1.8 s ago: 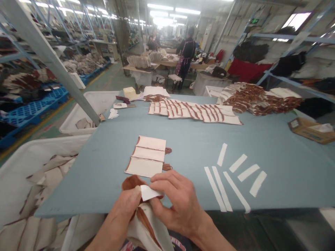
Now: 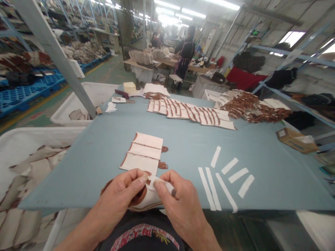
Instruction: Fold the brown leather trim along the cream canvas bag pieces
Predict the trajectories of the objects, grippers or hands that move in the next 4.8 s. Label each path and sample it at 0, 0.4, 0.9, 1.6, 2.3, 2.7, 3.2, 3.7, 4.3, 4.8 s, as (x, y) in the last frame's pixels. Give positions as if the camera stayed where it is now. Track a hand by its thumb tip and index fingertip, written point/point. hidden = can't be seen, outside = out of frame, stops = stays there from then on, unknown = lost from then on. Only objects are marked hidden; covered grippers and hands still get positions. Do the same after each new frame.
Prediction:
cream canvas bag piece with brown trim: (142, 197) (144, 195) (145, 194) (146, 193) (146, 194) (146, 196) (138, 206) (147, 198) (151, 202) (152, 199)
long white fabric strip: (161, 183) (160, 183) (161, 183) (159, 182) (163, 209) (160, 208) (158, 221) (157, 228) (152, 224) (156, 227)
left hand: (152, 174)/(143, 191) (152, 173)/(147, 189) (153, 174)/(145, 189) (158, 183)/(150, 177) (146, 186)/(150, 185) (146, 188)/(149, 188) (146, 188)/(146, 186) (149, 196)/(152, 200) (142, 187)/(146, 191) (143, 192)/(154, 201)
right hand: (157, 182)/(160, 193) (159, 180)/(160, 192) (158, 180)/(159, 190) (160, 177)/(159, 187) (152, 184)/(158, 189) (150, 185)/(155, 192) outside (159, 195)/(157, 193) (155, 191)/(159, 194) (152, 200)/(157, 199)

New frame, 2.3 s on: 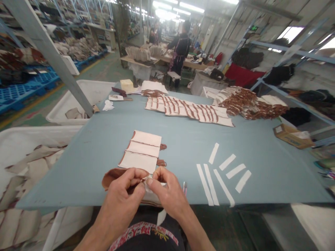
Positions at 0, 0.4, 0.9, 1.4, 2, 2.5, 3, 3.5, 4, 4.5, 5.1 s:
cream canvas bag piece with brown trim: (142, 191) (143, 193) (133, 203) (143, 195) (148, 199) (148, 195) (147, 200) (141, 204) (142, 206) (143, 208) (138, 206)
long white fabric strip: (160, 206) (157, 204) (154, 217) (153, 224) (149, 220) (152, 223) (150, 228) (149, 231) (149, 238) (148, 243) (144, 236)
left hand: (143, 183)/(146, 182) (143, 185)/(146, 185) (142, 185)/(142, 183) (145, 193)/(148, 197) (139, 184)/(143, 188) (139, 189)/(151, 197) (140, 198)/(150, 208) (146, 187)/(132, 210) (146, 200)/(136, 220) (142, 210)/(136, 226) (145, 198)/(130, 218)
right hand: (149, 181)/(155, 186) (147, 182)/(152, 189) outside (155, 192)/(153, 189) (151, 188)/(156, 191) (148, 196)/(153, 195) (151, 206)/(155, 203) (159, 204)/(155, 209) (160, 207)/(155, 211) (152, 203)/(169, 221) (155, 209)/(156, 223)

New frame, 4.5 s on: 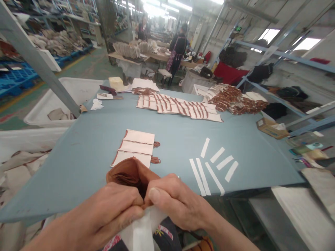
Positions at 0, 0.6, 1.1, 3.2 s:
cream canvas bag piece with brown trim: (137, 202) (132, 201) (134, 204) (135, 181)
long white fabric strip: (143, 234) (139, 228) (140, 232) (167, 140)
left hand: (136, 204)/(131, 220) (138, 192)/(124, 213) (132, 205)/(117, 213) (85, 183)/(90, 186)
right hand: (145, 196)/(162, 211) (149, 201)/(150, 215) (147, 200)/(148, 215) (161, 157)/(166, 164)

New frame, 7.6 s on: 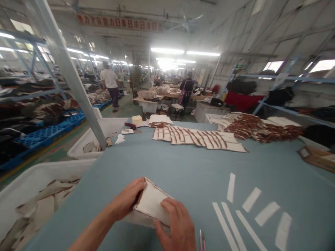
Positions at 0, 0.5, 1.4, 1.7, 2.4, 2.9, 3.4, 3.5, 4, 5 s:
cream canvas bag piece with brown seams: (152, 206) (157, 203) (164, 229) (164, 228) (158, 222) (155, 208) (164, 220) (164, 221) (160, 221) (158, 220)
left hand: (151, 182)/(151, 188) (152, 189)/(149, 201) (164, 223)/(163, 245) (164, 222)/(166, 243) (164, 222)/(164, 238) (160, 206)/(157, 224) (155, 208)/(150, 225) (155, 210)/(149, 228) (154, 205)/(147, 226) (152, 198)/(144, 219)
right hand: (160, 219)/(163, 209) (170, 207)/(169, 217) (166, 222)/(172, 231) (164, 222)/(175, 231) (168, 221)/(175, 233) (165, 216)/(165, 227) (160, 206)/(156, 210) (158, 207)/(154, 214) (157, 199)/(160, 215) (155, 198)/(157, 203)

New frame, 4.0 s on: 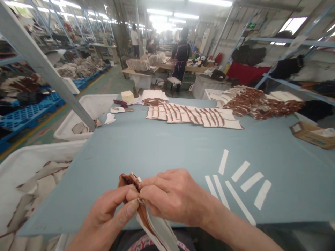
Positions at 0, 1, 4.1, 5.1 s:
cream canvas bag piece with brown seams: (149, 216) (146, 213) (169, 203) (148, 236)
long white fabric strip: (211, 188) (211, 188) (215, 188) (175, 231)
left hand: (141, 199)/(134, 219) (139, 189)/(130, 212) (160, 181)/(157, 183) (160, 203)/(156, 211)
right hand: (144, 193)/(148, 208) (143, 189)/(145, 195) (215, 176)/(209, 187) (169, 204)/(170, 211)

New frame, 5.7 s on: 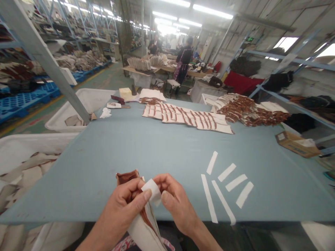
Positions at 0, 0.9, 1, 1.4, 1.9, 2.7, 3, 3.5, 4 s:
cream canvas bag piece with brown seams: (140, 218) (127, 208) (129, 207) (137, 188) (136, 180) (131, 179) (128, 175) (129, 174) (132, 186)
long white fabric strip: (152, 190) (137, 195) (138, 193) (144, 200) (142, 178) (139, 176) (138, 176) (146, 189) (145, 194)
left hand: (157, 191)/(146, 203) (129, 196)/(120, 216) (129, 193)/(125, 214) (136, 178)/(136, 196) (137, 168)/(121, 187) (135, 166)/(121, 184) (132, 170)/(129, 184) (135, 178)/(137, 187) (134, 177)/(130, 186)
right hand: (155, 194)/(151, 189) (141, 187)/(141, 199) (143, 184)/(145, 196) (144, 192)/(152, 204) (146, 174)/(151, 185) (142, 174)/(146, 183) (140, 173)/(144, 181) (137, 173)/(144, 179) (139, 166)/(147, 176)

